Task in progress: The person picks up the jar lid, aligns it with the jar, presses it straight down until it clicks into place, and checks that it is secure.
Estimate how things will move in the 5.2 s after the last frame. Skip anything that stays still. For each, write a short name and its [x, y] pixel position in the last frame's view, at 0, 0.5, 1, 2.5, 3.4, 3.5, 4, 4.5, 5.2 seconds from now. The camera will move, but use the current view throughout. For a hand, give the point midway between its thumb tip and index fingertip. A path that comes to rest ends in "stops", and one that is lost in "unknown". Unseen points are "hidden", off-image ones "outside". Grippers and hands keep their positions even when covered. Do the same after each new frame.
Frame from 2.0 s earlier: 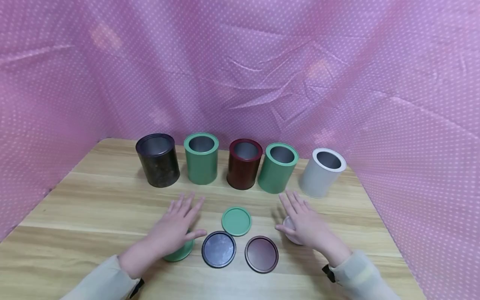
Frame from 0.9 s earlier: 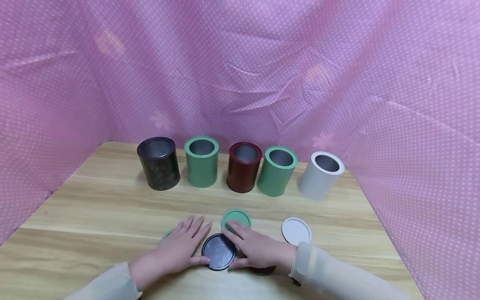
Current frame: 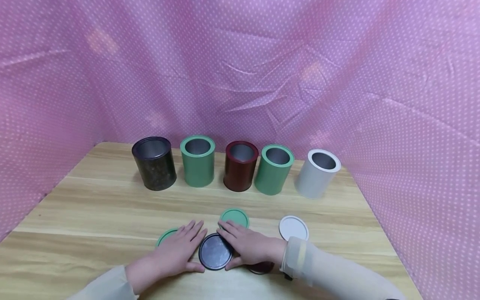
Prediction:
dark purple-black jar lid: [216, 252] [216, 253] [216, 253] [191, 198] [163, 159] [161, 157] [156, 145] [153, 140] [150, 142]
left hand: [204, 249] [206, 251] [206, 252] [179, 199] [151, 160] [149, 158] [146, 146] [139, 139] [137, 140]
right hand: [217, 247] [218, 249] [218, 249] [200, 194] [170, 157] [169, 156] [164, 145] [159, 140] [155, 141]

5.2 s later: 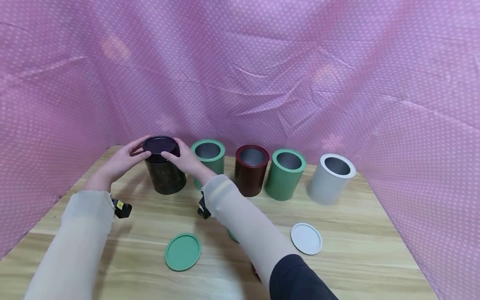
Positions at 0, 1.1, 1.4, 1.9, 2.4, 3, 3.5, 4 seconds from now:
dark purple-black jar lid: [161, 145] [161, 156] [161, 154] [162, 149] [161, 151] [160, 159] [162, 158] [162, 155]
right hand: [165, 144] [166, 154] [167, 152] [168, 147] [167, 149] [167, 157] stops

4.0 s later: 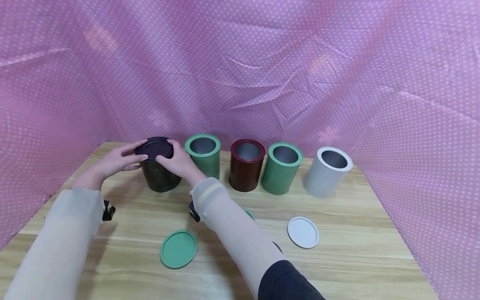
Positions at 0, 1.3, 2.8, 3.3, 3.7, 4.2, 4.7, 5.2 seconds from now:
left hand: [143, 148] [141, 148] [140, 182] [154, 202] [166, 223] [170, 243] [173, 258] [173, 255]
right hand: [160, 147] [160, 148] [172, 189] [174, 218] [180, 232] [184, 245] [188, 255] [188, 251]

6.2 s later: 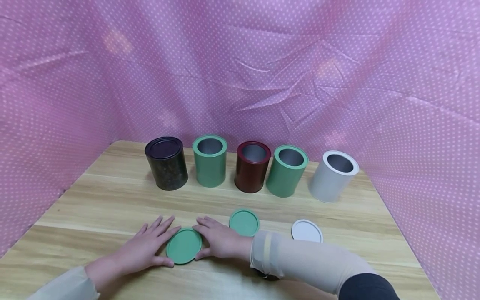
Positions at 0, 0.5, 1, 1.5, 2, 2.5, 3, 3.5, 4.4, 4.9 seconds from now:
green jar lid: [184, 246] [184, 246] [184, 243] [186, 231] [188, 213] [192, 201] [195, 182] [202, 166] [208, 141] [209, 137]
left hand: [176, 245] [177, 247] [176, 245] [179, 231] [179, 213] [182, 201] [185, 182] [191, 167] [199, 141] [201, 139]
right hand: [191, 241] [191, 242] [190, 243] [193, 226] [196, 208] [200, 196] [205, 179] [210, 165] [215, 141] [215, 138]

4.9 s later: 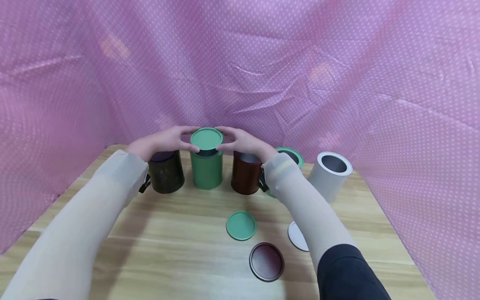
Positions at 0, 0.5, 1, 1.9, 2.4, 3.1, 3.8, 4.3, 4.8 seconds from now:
green jar lid: [206, 138] [205, 140] [206, 142] [205, 146] stops
right hand: [211, 138] [210, 139] [210, 141] [209, 145] stops

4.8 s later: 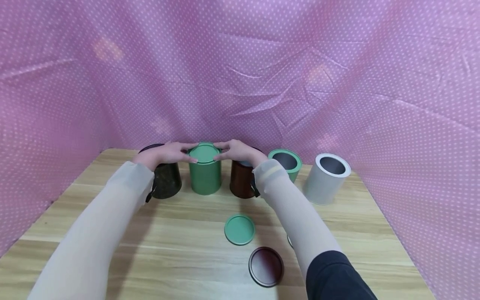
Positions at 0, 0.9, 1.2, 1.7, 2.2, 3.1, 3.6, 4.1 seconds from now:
right hand: [210, 151] [210, 152] [210, 152] [210, 153] [211, 151] [210, 152] [213, 150] [226, 157]

